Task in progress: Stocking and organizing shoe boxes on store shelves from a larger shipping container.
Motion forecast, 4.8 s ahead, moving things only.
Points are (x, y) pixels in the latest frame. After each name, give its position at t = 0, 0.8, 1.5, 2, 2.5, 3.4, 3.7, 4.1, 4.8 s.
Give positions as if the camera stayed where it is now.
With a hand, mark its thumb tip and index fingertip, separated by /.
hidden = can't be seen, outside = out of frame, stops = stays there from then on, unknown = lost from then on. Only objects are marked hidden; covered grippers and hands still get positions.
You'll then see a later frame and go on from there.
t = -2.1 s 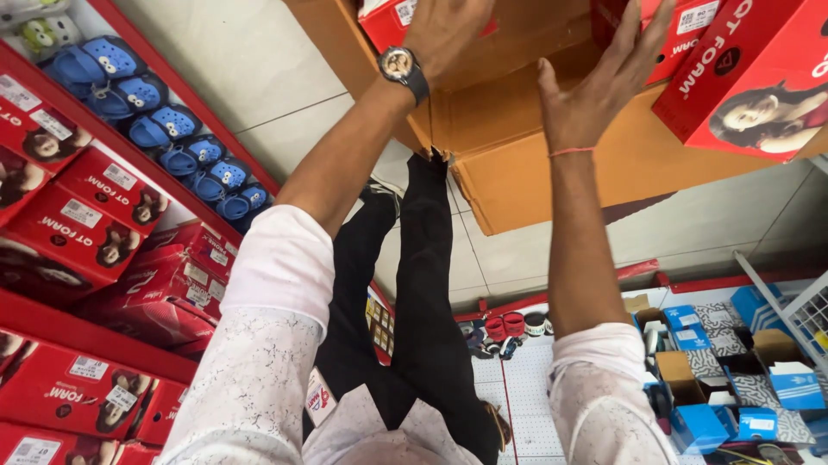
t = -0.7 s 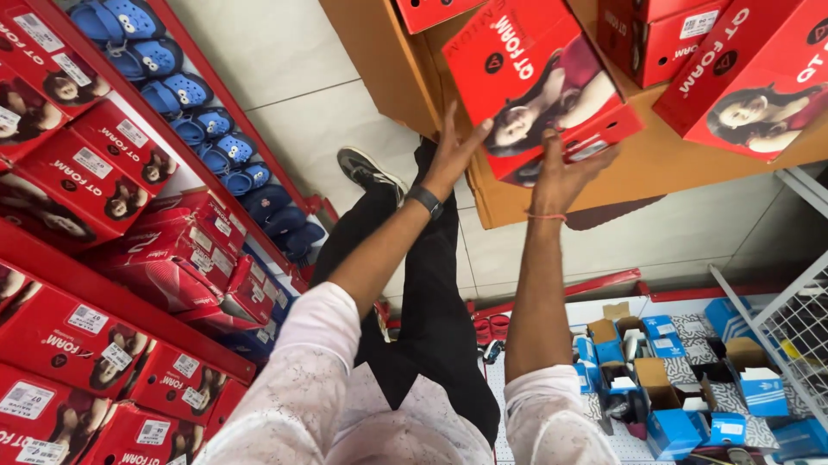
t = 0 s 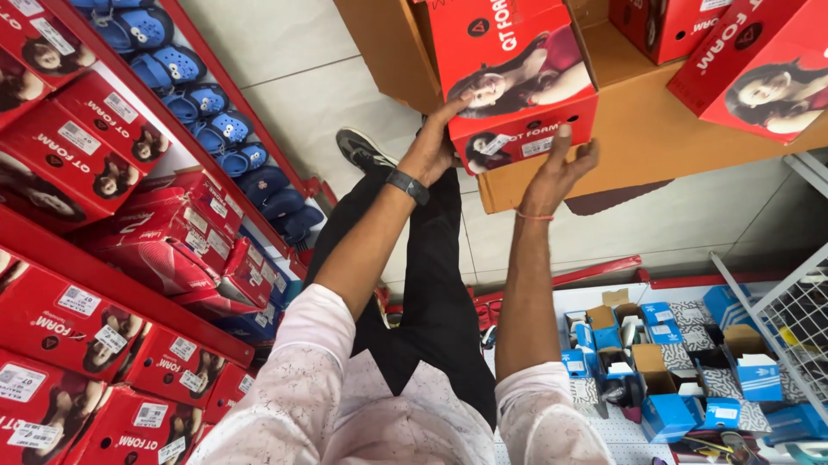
red QT Foam shoe box: (514, 78) (487, 118) (329, 275) outside outside outside outside hidden hidden
left hand: (464, 96)/(474, 96) (417, 98)/(441, 111) (231, 271)/(304, 229) outside/(53, 455) outside outside outside outside outside
right hand: (568, 131)/(594, 135) (564, 143)/(542, 130) (419, 345)/(401, 291) outside outside unknown

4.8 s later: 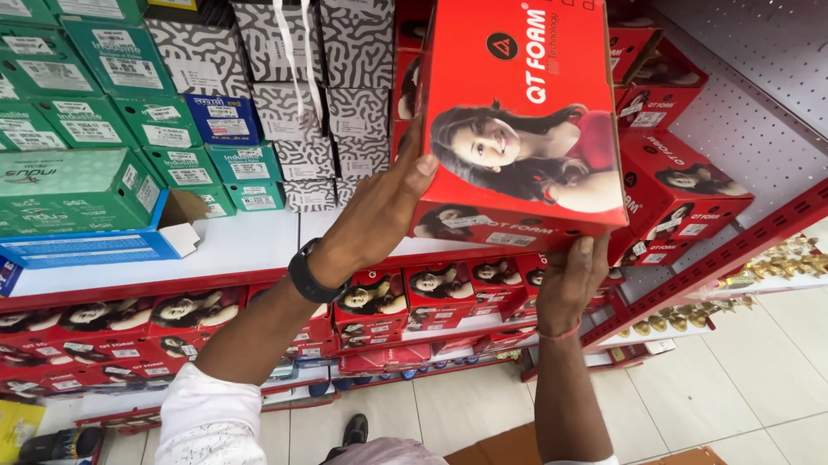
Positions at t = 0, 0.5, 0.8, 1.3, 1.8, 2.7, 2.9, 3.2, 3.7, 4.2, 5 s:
red QT Foam shoe box: (520, 123) (511, 98) (513, 85) (519, 77) (512, 72) (493, 52) (490, 46) (494, 41) (495, 36) (499, 38) (493, 43)
left hand: (422, 161)/(418, 105) (391, 117)/(404, 73) (433, 122)/(405, 61) (436, 76)/(401, 44) (427, 67)/(400, 27) (416, 39)/(398, 4) (416, 39)/(401, 6) (415, 42)/(405, 19) (426, 32)/outside (428, 33)/(428, 18) (428, 32)/(422, 29)
right hand: (588, 237)/(589, 204) (581, 169)/(576, 140) (590, 142)/(582, 112) (603, 93)/(577, 79) (588, 90)/(571, 78) (557, 56)/(557, 29) (550, 51)/(552, 25) (551, 41)/(552, 15) (547, 39)/(554, 13) (552, 39)/(564, 15) (552, 33)/(564, 10)

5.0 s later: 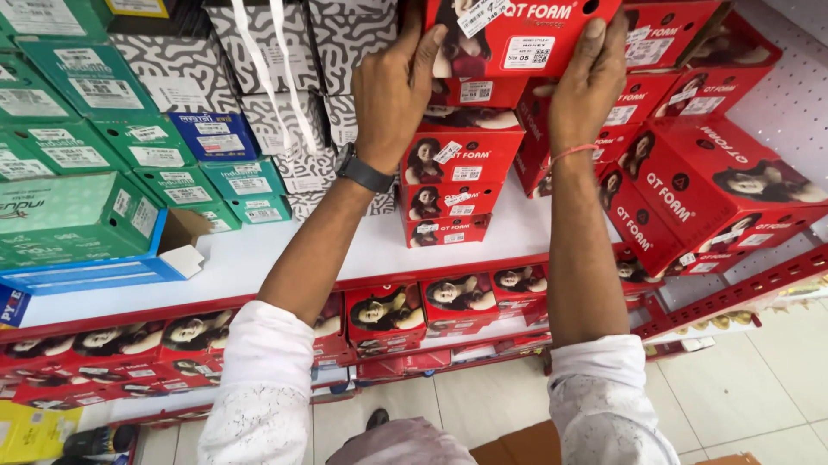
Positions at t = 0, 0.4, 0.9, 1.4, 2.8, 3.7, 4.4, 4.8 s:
red QT Foam shoe box: (517, 28) (521, 35) (512, 46) (512, 46) (547, 30) (502, 28) (470, 3) (472, 0)
red QT Foam shoe box: (476, 92) (476, 92) (476, 92) (476, 92) (476, 92) (461, 62) (457, 44) (461, 45)
red QT Foam shoe box: (452, 200) (452, 200) (452, 200) (450, 195) (445, 167) stops
red QT Foam shoe box: (448, 231) (448, 231) (448, 231) (444, 226) (433, 195) stops
left hand: (439, 33)/(431, 26) (452, 66)/(418, 27) (432, 207)/(385, 168) (413, 221)/(391, 194) (434, 184)/(409, 176) (441, 18)/(434, 23) outside (415, 10)/(408, 14)
right hand: (598, 23)/outside (585, 49)/(593, 24) (489, 195)/(519, 163) (471, 208)/(492, 185) (588, 58)/(652, 33) outside/(571, 2) outside outside/(538, 12)

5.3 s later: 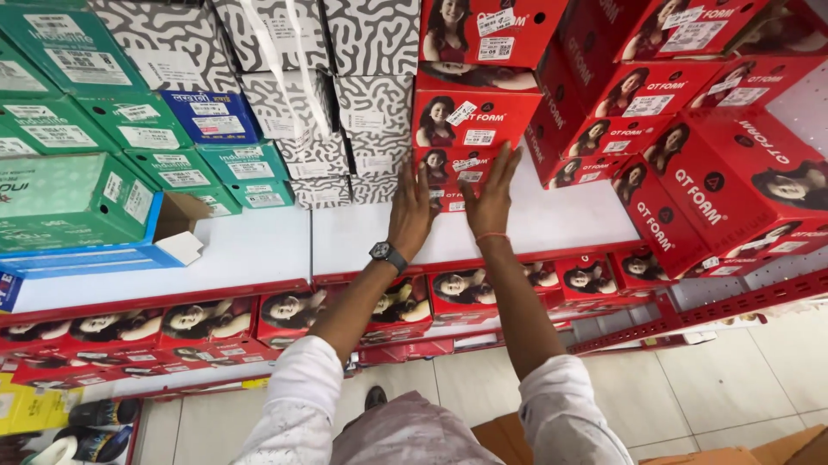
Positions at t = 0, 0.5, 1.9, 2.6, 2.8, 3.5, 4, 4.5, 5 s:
red QT Foam shoe box: (489, 31) (489, 31) (489, 31) (509, 20) (499, 22) stops
red QT Foam shoe box: (474, 119) (474, 119) (474, 119) (487, 93) (477, 93) (481, 93) (482, 99) stops
red QT Foam shoe box: (463, 167) (463, 158) (469, 144) stops
left hand: (436, 206)/(419, 162) (427, 201)/(419, 165) (421, 172)/(421, 174) (451, 95)/(459, 50) (448, 112)/(450, 59) (439, 106)/(452, 64) (442, 113)/(449, 68) (433, 109)/(448, 70) (444, 102)/(460, 61)
right hand: (460, 181)/(511, 141) (457, 176)/(504, 135) (471, 169)/(507, 146) (562, 21)/(565, 6) (543, 22)/(565, 14) outside (517, 78)/(559, 58) (491, 97)/(536, 88) (496, 45)/(576, 7)

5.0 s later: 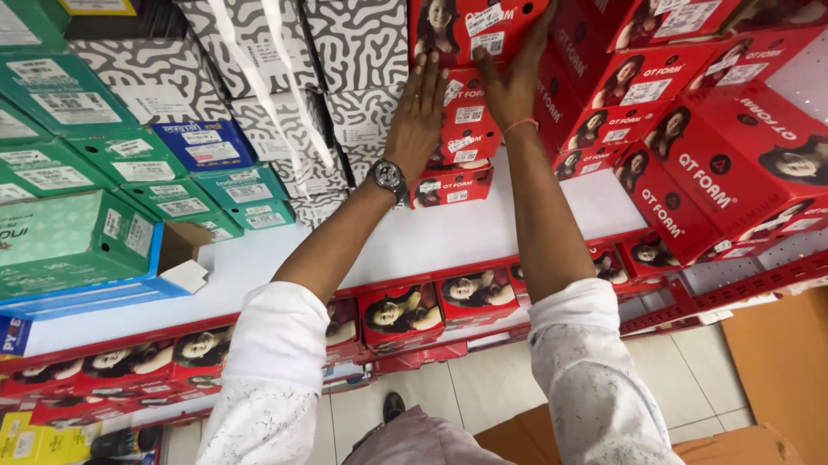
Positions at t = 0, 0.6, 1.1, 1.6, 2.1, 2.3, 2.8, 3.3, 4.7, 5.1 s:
red QT Foam shoe box: (466, 101) (464, 100) (440, 96) (440, 96) hidden hidden hidden hidden hidden hidden
left hand: (430, 109)/(443, 66) (428, 119)/(444, 77) (494, 279)/(488, 239) (549, 400)/(558, 379) outside outside outside outside unknown
right hand: (479, 46)/(558, 1) (494, 59)/(536, 14) (507, 277)/(526, 255) (569, 433)/(589, 421) outside outside outside outside outside outside

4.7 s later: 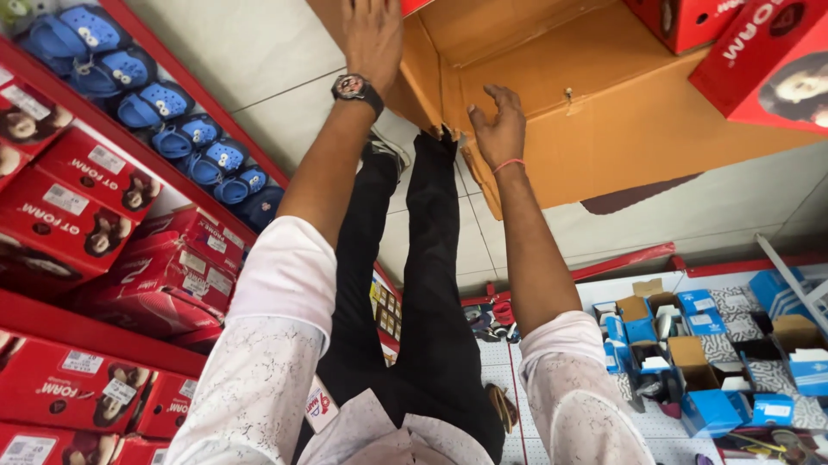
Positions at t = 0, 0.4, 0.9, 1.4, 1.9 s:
red QT Foam shoe box: (774, 62) (774, 62) (799, 77) (827, 70) outside
right hand: (474, 109)/(488, 86) (664, 91)/(727, 87) (708, 108)/outside (709, 113)/outside (732, 129)/(822, 76)

